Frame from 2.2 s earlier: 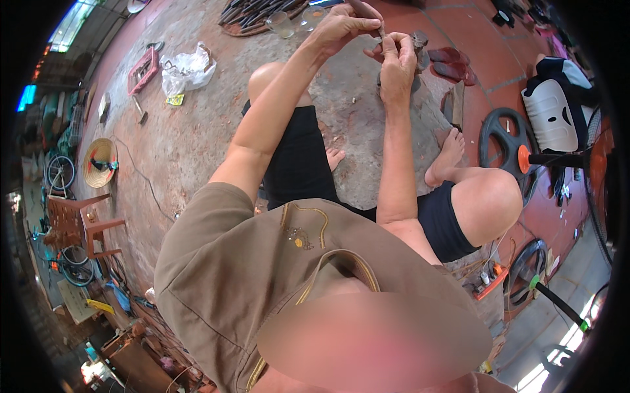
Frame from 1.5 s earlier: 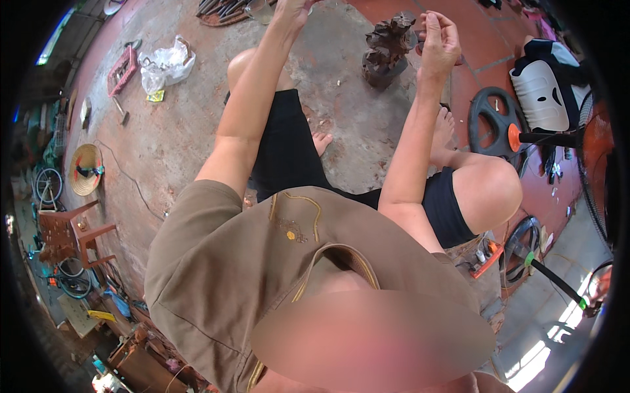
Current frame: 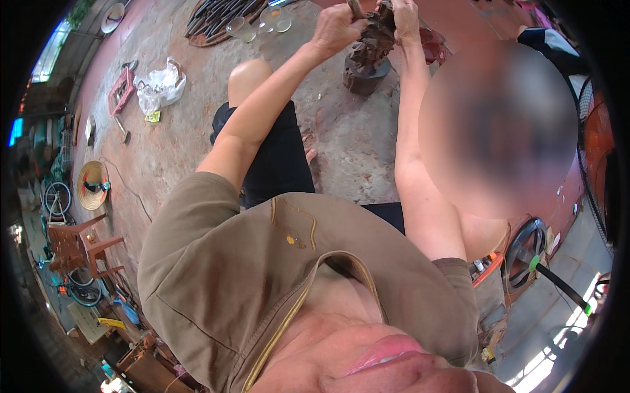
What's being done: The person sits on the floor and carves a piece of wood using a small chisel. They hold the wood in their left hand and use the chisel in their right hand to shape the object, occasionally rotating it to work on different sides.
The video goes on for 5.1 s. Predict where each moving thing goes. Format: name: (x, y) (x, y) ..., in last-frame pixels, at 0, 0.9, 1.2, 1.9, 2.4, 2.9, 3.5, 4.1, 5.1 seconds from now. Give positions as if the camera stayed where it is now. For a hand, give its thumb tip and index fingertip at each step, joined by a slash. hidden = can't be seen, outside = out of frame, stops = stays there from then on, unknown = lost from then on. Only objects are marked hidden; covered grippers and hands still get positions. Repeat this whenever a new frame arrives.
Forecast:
small wooden-handled chisel: (355, 9) (353, 22) (343, 16) (340, 4) (352, 14) (352, 12) (343, 12) (335, 17) (359, 21)
dark carved wooden statue: (371, 49) (370, 51) (373, 51) (365, 53) (368, 57) (364, 59) (358, 67) (353, 65) (360, 66)
left hand: (364, 20)/(362, 19) (371, 22)/(368, 18) (358, 25)/(353, 21) (348, 12)/(347, 11) (355, 32)/(349, 26) (364, 26)/(356, 20) (358, 33)/(351, 34) (352, 37)/(347, 39) (378, 41)/(377, 42)
right hand: outside outside outside outside outside outside/(369, 2) outside (349, 2)/(352, 2) outside/(383, 11)

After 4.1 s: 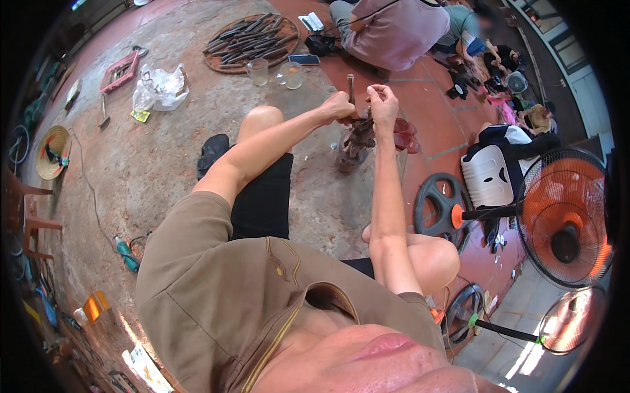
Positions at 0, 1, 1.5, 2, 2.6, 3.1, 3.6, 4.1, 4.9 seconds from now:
small wooden-handled chisel: (351, 95) (369, 105) (360, 91) (358, 83) (358, 83) (361, 86) stops
left hand: (357, 116)/(352, 116) (377, 125)/(375, 126) (368, 111)/(363, 109) (369, 101)/(365, 101) (370, 102)/(366, 102) (374, 106)/(370, 105) stops
right hand: (368, 88)/(370, 88) (386, 91)/(390, 102) (372, 87)/(376, 98) (374, 85)/(376, 95) (383, 83)/(378, 94) (384, 82)/(378, 92) (385, 82)/(380, 91) (384, 83)/(380, 93) (386, 91)/(389, 95)

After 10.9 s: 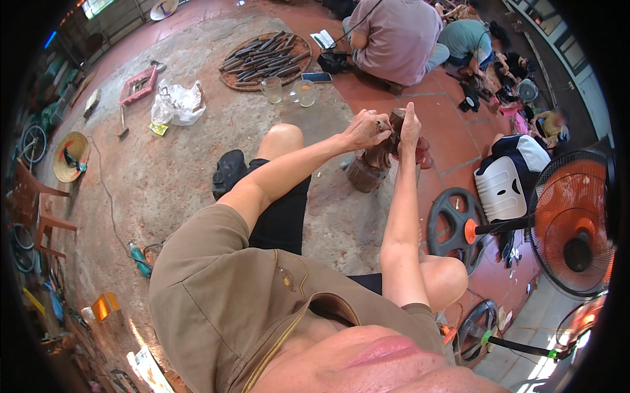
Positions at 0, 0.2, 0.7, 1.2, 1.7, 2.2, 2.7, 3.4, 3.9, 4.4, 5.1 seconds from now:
small wooden-handled chisel: (381, 125) (383, 123) (386, 123) (389, 123) (382, 116) (377, 110) (380, 110) (377, 108) (374, 106) (374, 107) (367, 107)
left hand: (388, 133)/(386, 126) (390, 131)/(388, 125) (392, 131)/(389, 128) (393, 130)/(388, 127) (393, 126)/(390, 123) (391, 124)/(390, 122) (389, 123)/(384, 121) (389, 119)/(385, 116) (387, 119)/(382, 116) (385, 118)/(380, 117) (376, 119)/(372, 117)

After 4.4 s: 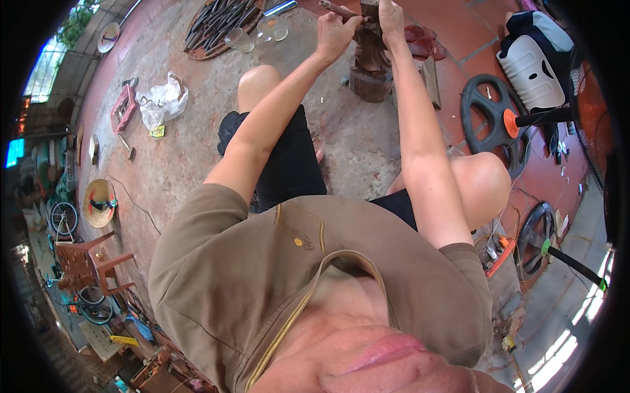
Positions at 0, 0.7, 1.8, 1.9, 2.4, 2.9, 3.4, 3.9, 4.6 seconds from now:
small wooden-handled chisel: (342, 11) (335, 14) (327, 7) (328, 10) (330, 11) (338, 13) (344, 20) (332, 16) (323, 19)
left hand: (361, 18)/(356, 19) (352, 22)/(347, 22) (353, 16)/(353, 17) (355, 16)/(356, 17) (357, 18)/(358, 20) (361, 24)/(361, 25) (362, 36)/(362, 37) (351, 25)/(351, 27) (344, 22)/(348, 24)

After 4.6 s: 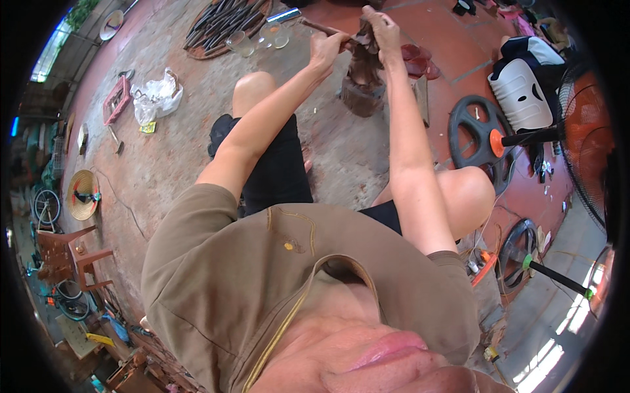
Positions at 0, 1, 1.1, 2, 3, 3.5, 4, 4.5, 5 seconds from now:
small wooden-handled chisel: (326, 30) (315, 40) (315, 43) (340, 49) (335, 66) (345, 65) (359, 72) stops
dark carved wooden statue: (364, 68) (356, 73) (356, 74) (370, 93) (371, 88) (372, 88) (376, 88) stops
left hand: (346, 35)/(350, 37) (337, 37)/(338, 36) (335, 39)/(336, 37) (361, 53)/(363, 56) (357, 64)/(357, 64) (366, 68)/(365, 67) (370, 77)/(369, 74) (377, 73)/(374, 68) (378, 74)/(375, 70)
right hand: (365, 10)/(365, 19) (351, 17)/(350, 23) (351, 20)/(349, 25) (386, 34)/(381, 32) (392, 27)/(387, 26) (394, 25)/(391, 23) (400, 29)/(396, 29) (398, 29)/(393, 27) (395, 32)/(391, 32)

